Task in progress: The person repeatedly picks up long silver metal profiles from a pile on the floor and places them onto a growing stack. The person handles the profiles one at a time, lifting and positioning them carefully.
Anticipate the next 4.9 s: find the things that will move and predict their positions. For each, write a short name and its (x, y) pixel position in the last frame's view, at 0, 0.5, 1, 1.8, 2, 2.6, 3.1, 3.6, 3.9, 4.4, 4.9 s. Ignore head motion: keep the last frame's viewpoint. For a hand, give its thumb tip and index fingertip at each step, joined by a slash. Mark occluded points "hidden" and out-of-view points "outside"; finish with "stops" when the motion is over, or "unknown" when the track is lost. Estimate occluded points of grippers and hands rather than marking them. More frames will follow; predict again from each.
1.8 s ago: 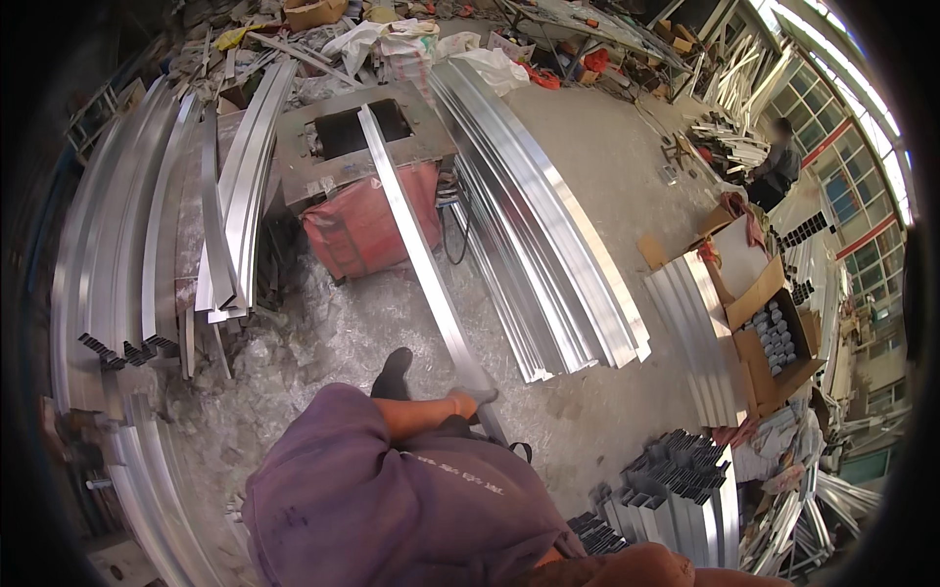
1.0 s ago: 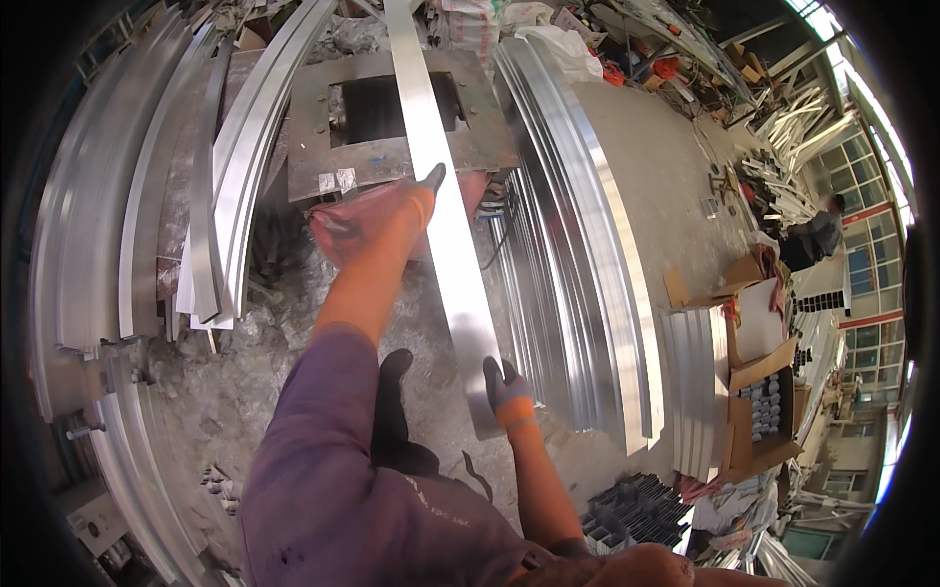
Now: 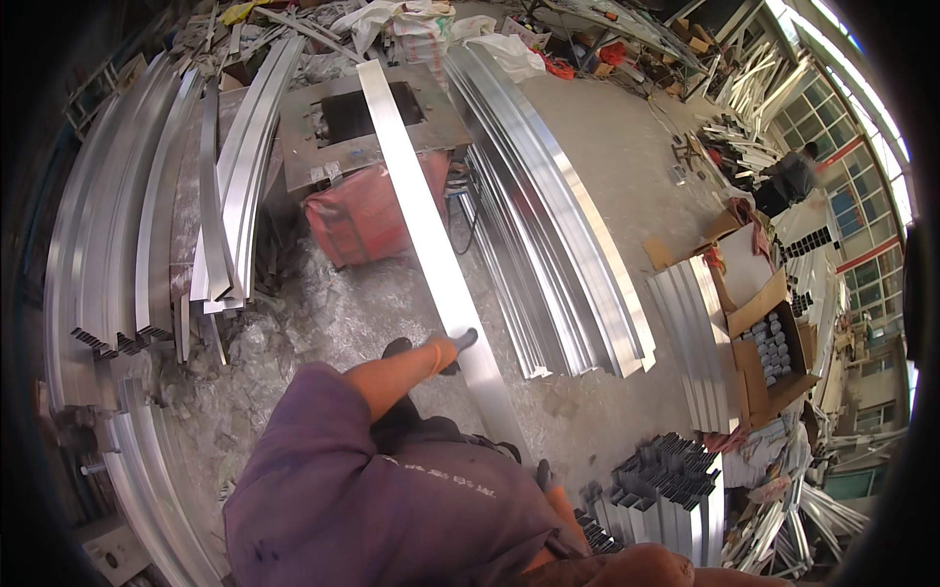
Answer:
pair of long silver metal profiles: (454, 305) (457, 344) (433, 244) (423, 198) (449, 262) (463, 353) (469, 363) (481, 372) (485, 373) (491, 375) (462, 327)
left hand: (476, 332)/(462, 348) (493, 418)/(476, 428) (419, 235)/(424, 246) (431, 196)/(412, 199) (463, 272)/(440, 266) (496, 411)/(475, 405) (484, 391)/(475, 386) (471, 383)/(495, 390) (476, 372)/(506, 379) (481, 363)/(512, 379) (461, 325)/(487, 337)
right hand: (541, 462)/(539, 472) (554, 523)/(552, 527) (488, 415)/(514, 394) (466, 349)/(491, 328) (494, 423)/(513, 402) (529, 529)/(538, 519) (536, 548)/(538, 541) (570, 544)/(566, 542) (568, 548)/(564, 544) (536, 561)/(528, 557) (512, 535)/(528, 520)

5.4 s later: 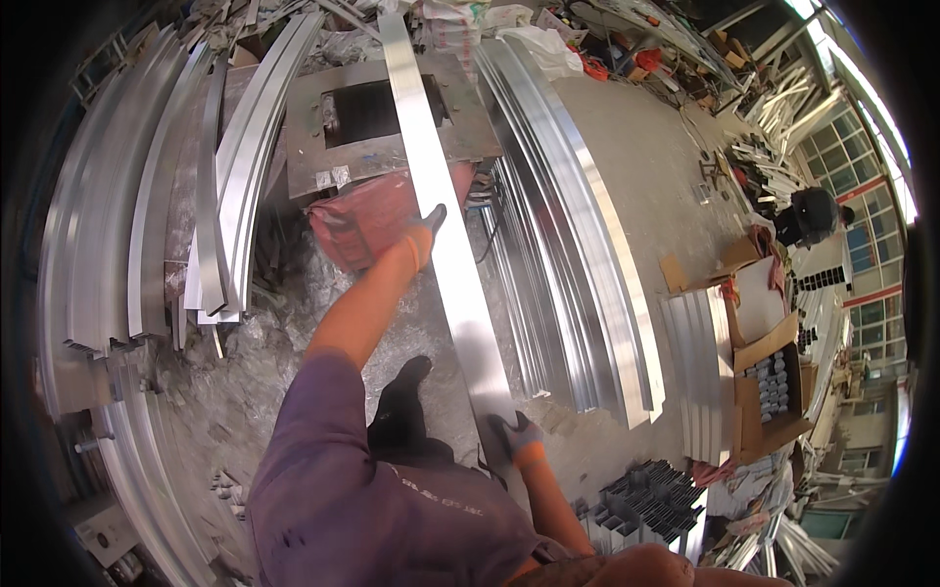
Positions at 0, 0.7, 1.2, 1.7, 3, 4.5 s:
pair of long silver metal profiles: (445, 238) (447, 240) (459, 358) (456, 397) (430, 214) (455, 427)
left hand: (438, 202)/(436, 215) (443, 219)/(431, 233) (476, 374)/(457, 381) (463, 431)/(456, 424) (412, 153)/(410, 178) (473, 471)/(462, 465)
right hand: (494, 421)/(504, 413) (507, 409)/(508, 406) (526, 512)/(518, 517) (524, 551)/(516, 553) (483, 337)/(489, 344) (512, 570)/(515, 564)

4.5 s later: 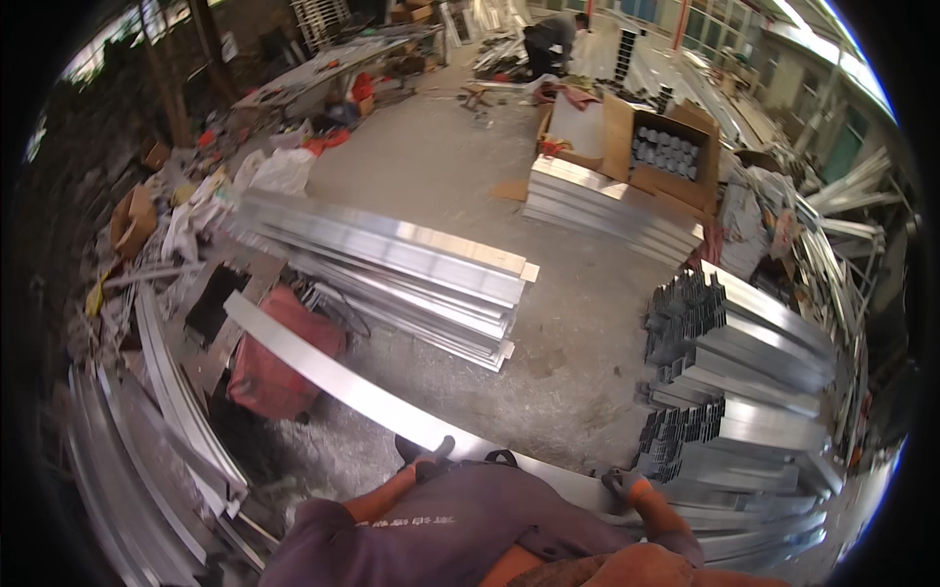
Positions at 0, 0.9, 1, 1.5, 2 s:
pair of long silver metal profiles: (419, 429) (314, 417) (294, 416) (225, 388) (192, 377)
left hand: (453, 443)/(456, 448) (308, 427)/(324, 429) (285, 426)/(304, 428) (263, 479)/(277, 478) (293, 489)/(293, 483)
right hand: (604, 483)/(609, 478) (523, 469)/(537, 462) (490, 476)/(507, 471) (299, 447)/(319, 456) (236, 411)/(226, 405)

